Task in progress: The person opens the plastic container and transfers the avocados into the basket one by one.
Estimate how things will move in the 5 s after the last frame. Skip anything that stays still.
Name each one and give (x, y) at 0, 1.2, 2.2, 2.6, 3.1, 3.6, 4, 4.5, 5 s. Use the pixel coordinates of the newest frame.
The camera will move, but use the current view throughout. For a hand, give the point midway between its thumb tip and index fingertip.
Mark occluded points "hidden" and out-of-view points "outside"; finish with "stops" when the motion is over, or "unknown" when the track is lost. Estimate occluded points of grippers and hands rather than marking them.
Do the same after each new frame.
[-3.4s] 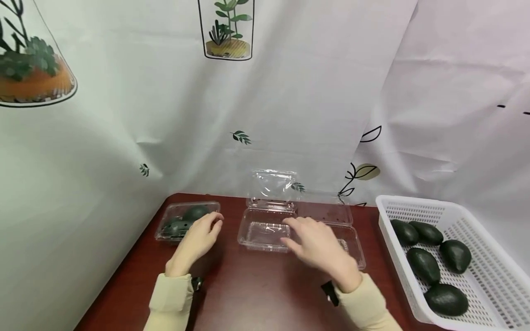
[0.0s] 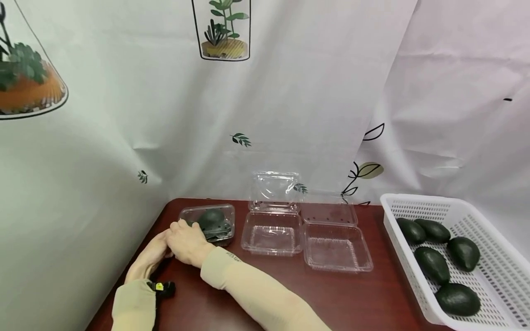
left hand: (169, 239) (174, 238) (174, 239) (174, 239) (174, 238) (174, 238) (175, 235) stops
right hand: (165, 246) (171, 244) (201, 239) (201, 234) (208, 228) (210, 210) (218, 192) (226, 184) (233, 182)

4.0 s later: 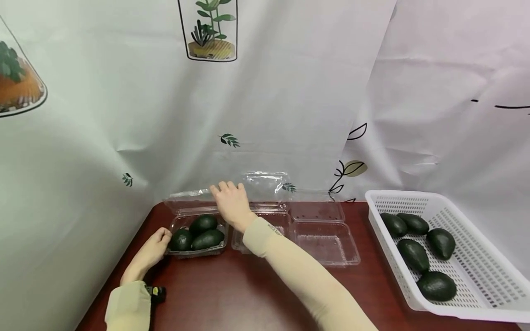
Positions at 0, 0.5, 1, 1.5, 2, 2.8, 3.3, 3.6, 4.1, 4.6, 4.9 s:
dark green avocado: (204, 223) (204, 223) (204, 223) (204, 223) (204, 223) (201, 225) (198, 224) (198, 223) (199, 221) (199, 213) (210, 199)
right hand: (208, 193) (215, 185) (223, 183) (212, 195) (197, 214) (198, 227) (195, 225) (193, 225) (192, 223) (190, 214) (200, 204)

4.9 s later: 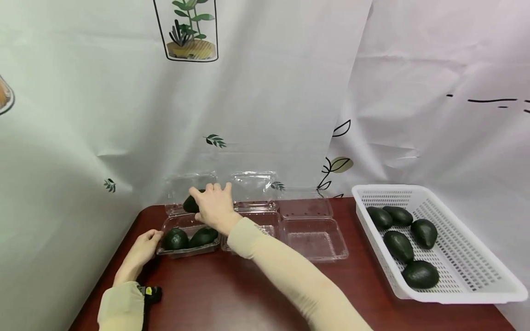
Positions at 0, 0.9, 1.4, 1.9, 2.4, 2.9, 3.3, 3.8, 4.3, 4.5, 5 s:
dark green avocado: (195, 202) (304, 171) (356, 168) (376, 183) (375, 198) (373, 208) stops
right hand: (187, 207) (298, 174) (353, 168) (374, 183) (374, 196) (369, 207) (369, 209) (368, 199) (352, 181) (333, 182) (275, 194)

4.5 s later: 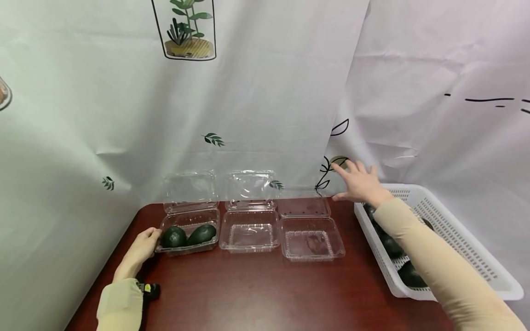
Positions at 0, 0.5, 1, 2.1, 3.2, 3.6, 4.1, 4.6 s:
dark green avocado: (202, 234) (202, 234) (202, 234) (197, 236) (197, 232) (200, 226) (210, 233) (241, 238)
right hand: (331, 181) (272, 193) (231, 201) (182, 229) (190, 234) (191, 228) (203, 235) (233, 241)

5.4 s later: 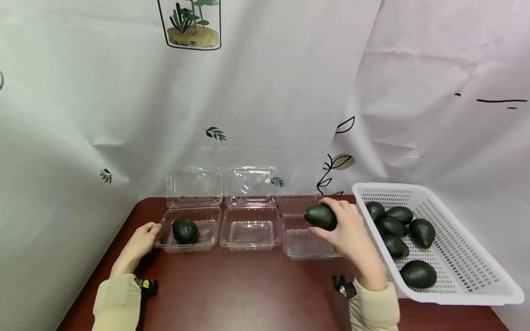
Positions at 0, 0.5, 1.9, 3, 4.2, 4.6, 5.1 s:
dark green avocado: (321, 217) (384, 229) (409, 251) (415, 258) stops
right hand: (314, 218) (376, 229) (404, 255) (398, 230) (250, 225) (222, 227) (192, 236)

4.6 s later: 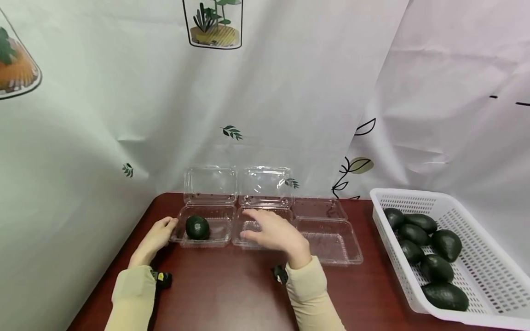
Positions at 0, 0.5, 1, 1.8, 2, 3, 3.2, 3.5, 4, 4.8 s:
dark green avocado: (197, 227) (197, 227) (196, 228) (194, 227) (196, 225) (265, 188) (287, 184) (352, 184) (422, 215) (436, 242)
right hand: (236, 225) (206, 233) (190, 229) (184, 230) (186, 227) (259, 194) (279, 188) (348, 186) (418, 214) (431, 244)

